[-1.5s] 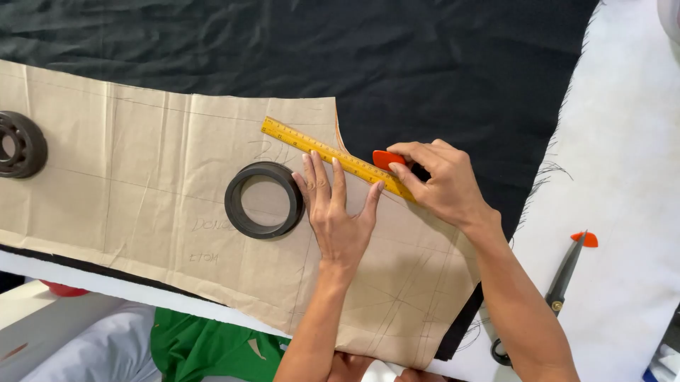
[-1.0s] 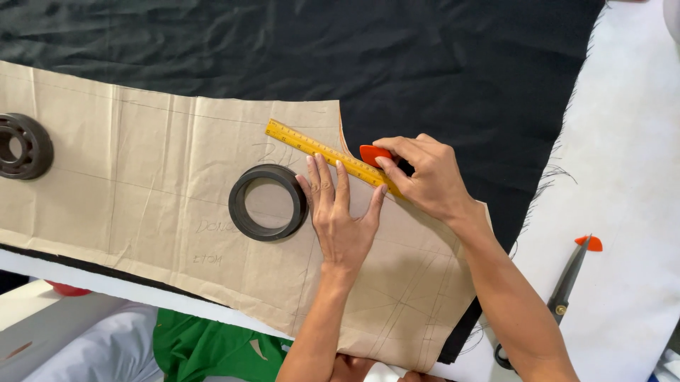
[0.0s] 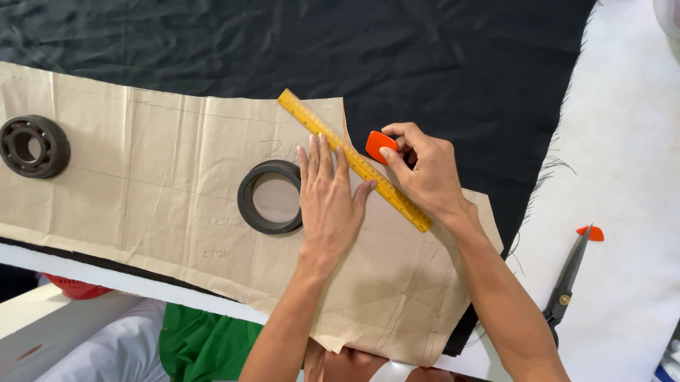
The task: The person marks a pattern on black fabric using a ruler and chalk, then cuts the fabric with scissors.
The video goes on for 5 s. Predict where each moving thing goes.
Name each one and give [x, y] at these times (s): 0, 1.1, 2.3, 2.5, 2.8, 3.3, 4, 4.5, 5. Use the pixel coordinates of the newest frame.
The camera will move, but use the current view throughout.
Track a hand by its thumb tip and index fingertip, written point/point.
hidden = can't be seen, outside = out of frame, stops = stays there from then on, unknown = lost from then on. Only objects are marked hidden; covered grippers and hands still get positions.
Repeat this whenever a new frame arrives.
yellow ruler: [355, 160] [347, 152] [342, 148] [342, 147] [341, 148] [321, 156] [331, 155] [335, 149] [336, 146]
orange square tailor's chalk: [381, 147] [366, 142] [355, 117] [353, 110] [385, 112] [364, 215] [393, 143] [369, 147] [365, 146]
left hand: [378, 179]/[340, 148] [366, 176]/[344, 141] [343, 181]/[340, 137] [341, 182]/[339, 134] [339, 181]/[342, 137] [308, 184]/[293, 155] [336, 183]/[333, 132] [348, 179]/[335, 128] [350, 177]/[335, 127]
right hand: [387, 147]/[385, 133] [367, 145]/[364, 134] [355, 114]/[355, 102] [354, 103]/[354, 103] [389, 109]/[398, 97] [372, 204]/[359, 194] [396, 145]/[406, 140] [370, 150]/[368, 139] [366, 147]/[362, 137]

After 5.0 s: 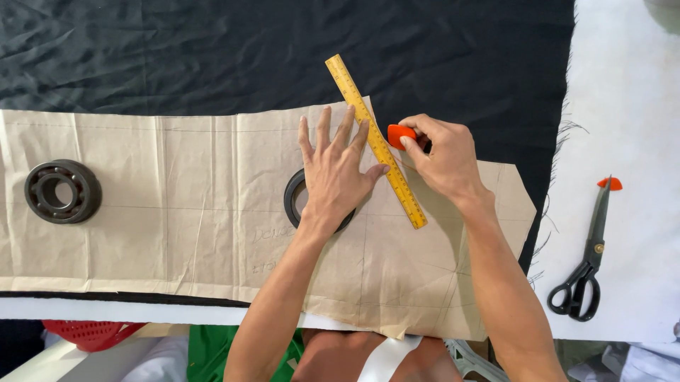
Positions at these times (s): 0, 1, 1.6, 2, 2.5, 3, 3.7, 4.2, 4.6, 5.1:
yellow ruler: [376, 141] [371, 141] [352, 154] [354, 151] [350, 132] [364, 139] [347, 134] [348, 127] [345, 127] [336, 127]
orange square tailor's chalk: [402, 137] [384, 104] [404, 199] hidden hidden hidden [424, 72] [378, 74] [405, 54] [373, 74]
left hand: [392, 168]/[370, 124] [374, 171]/[370, 121] [367, 165]/[337, 129] [292, 231]/[271, 212] [301, 259]/[281, 239] [403, 209]/[374, 160] [413, 176]/[372, 135] [415, 171]/[371, 130] [410, 167]/[366, 127] [410, 165]/[365, 125]
right hand: [403, 137]/[398, 128] [384, 103]/[381, 90] [417, 180]/[403, 184] [368, 204]/[392, 199] [405, 152]/[413, 148] [407, 117]/[410, 108] [426, 83]/[418, 35] [379, 67]/[370, 50] [413, 45]/[388, 39] [381, 79]/[368, 56]

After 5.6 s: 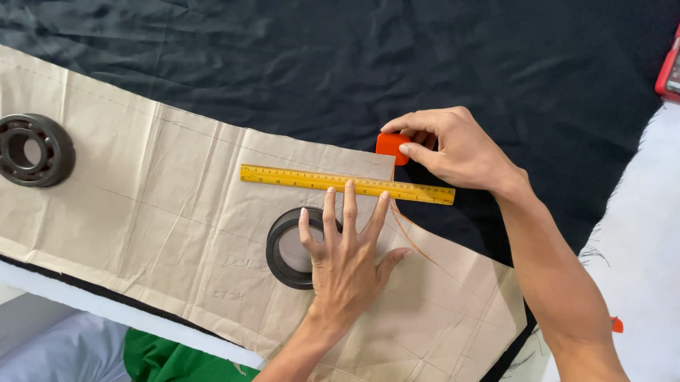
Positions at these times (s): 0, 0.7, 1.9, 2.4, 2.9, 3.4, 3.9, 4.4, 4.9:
yellow ruler: [348, 185] [347, 185] [346, 183] [346, 184] [330, 185] [289, 174] stops
orange square tailor's chalk: [393, 149] [397, 165] [373, 160] [358, 154] [336, 138] [333, 141] [335, 145] [331, 148] [325, 148]
left hand: [411, 247]/[387, 192] [409, 244]/[386, 192] [406, 245]/[381, 195] [405, 248]/[381, 195] [396, 252]/[363, 197] [368, 259]/[329, 187] [362, 246]/[328, 188] [360, 242]/[329, 187] [358, 242]/[327, 186]
right hand: [402, 148]/[382, 131] [403, 162]/[381, 155] [377, 159]/[360, 150] [360, 156]/[345, 151] [339, 136]/[328, 125] [339, 142]/[325, 133] [345, 149]/[325, 139] [343, 152]/[319, 146] [333, 151]/[313, 144]

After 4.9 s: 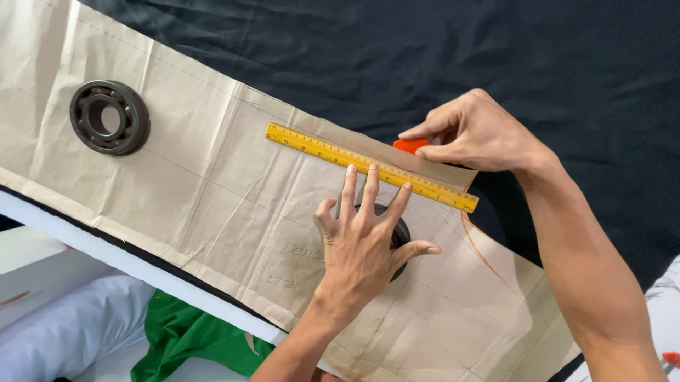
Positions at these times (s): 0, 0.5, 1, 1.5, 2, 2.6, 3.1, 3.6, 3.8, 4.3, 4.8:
yellow ruler: [372, 168] [367, 170] [325, 164] [324, 147] [319, 144] [317, 144] [319, 142] [320, 142] [320, 142] [319, 141] [314, 143]
orange square tailor's chalk: [410, 146] [354, 122] [382, 116] [377, 112] [374, 110] [374, 113] [366, 122] [381, 130] [378, 129] [346, 116] [306, 97]
left hand: [441, 248]/[408, 187] [435, 248]/[407, 188] [385, 230]/[362, 175] [375, 224]/[360, 169] [371, 225]/[356, 163] [370, 226]/[353, 159] [371, 226]/[354, 157] [371, 225]/[354, 157] [370, 222]/[354, 157] [370, 222]/[354, 156] [362, 227]/[346, 157]
right hand: [419, 151]/[397, 141] [355, 128]/[348, 111] [388, 114]/[381, 96] [383, 112]/[375, 92] [381, 108]/[373, 92] [383, 114]/[370, 100] [371, 124]/[358, 121] [385, 127]/[368, 123] [382, 125]/[365, 121] [350, 113]/[336, 109] [311, 91]/[299, 85]

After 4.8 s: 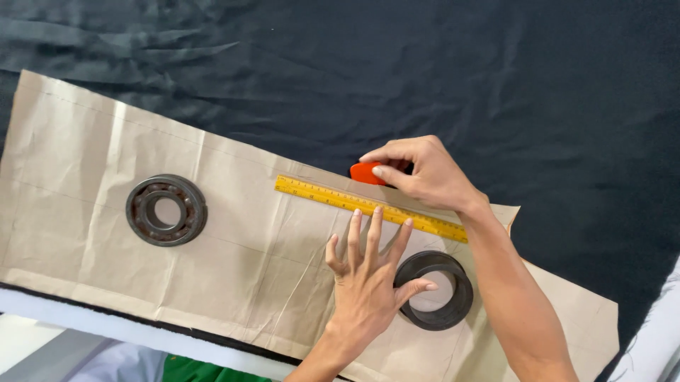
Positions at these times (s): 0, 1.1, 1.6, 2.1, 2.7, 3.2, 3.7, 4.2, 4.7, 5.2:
yellow ruler: [374, 209] [330, 195] [330, 195] [312, 195] [280, 181] [280, 178] [280, 178] [276, 177] [234, 171] [230, 161]
orange square tailor's chalk: [368, 173] [372, 173] [346, 173] [336, 152] [328, 160] [327, 160] [312, 161] [249, 137] [281, 140] [275, 140]
left hand: [433, 281]/[410, 220] [386, 265]/[366, 209] [387, 268]/[365, 208] [365, 270]/[346, 208] [332, 255]/[316, 199] [332, 252]/[316, 195] [332, 252]/[316, 195] [328, 252]/[311, 194] [291, 244]/[271, 187] [284, 236]/[267, 180]
right hand: [373, 168]/[359, 162] [377, 176]/[363, 167] [349, 168]/[333, 165] [344, 149]/[332, 140] [336, 162]/[323, 146] [335, 161]/[321, 146] [317, 159]/[301, 151] [255, 133]/[240, 120] [290, 141]/[279, 123] [281, 140]/[270, 124]

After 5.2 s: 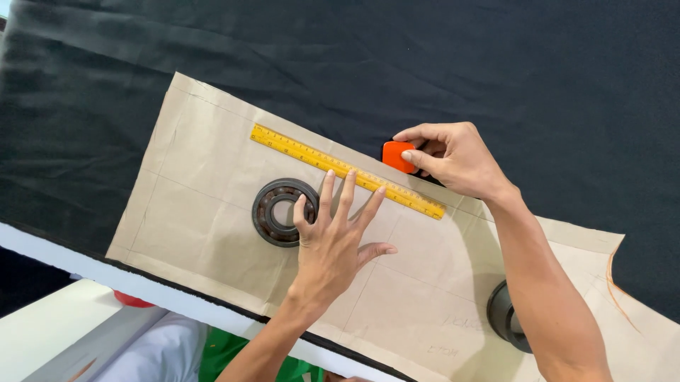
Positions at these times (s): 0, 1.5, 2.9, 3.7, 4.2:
yellow ruler: [347, 172] [350, 166] [311, 147] stops
orange square tailor's chalk: [399, 156] [360, 120] [359, 127] [350, 129] [325, 122]
left hand: [394, 248]/[383, 192] [397, 243]/[386, 185] [355, 225]/[344, 169] stops
right hand: [406, 157]/[395, 140] [371, 118]/[359, 99] [369, 131]/[362, 111] [354, 130]/[340, 121] [328, 120]/[314, 111]

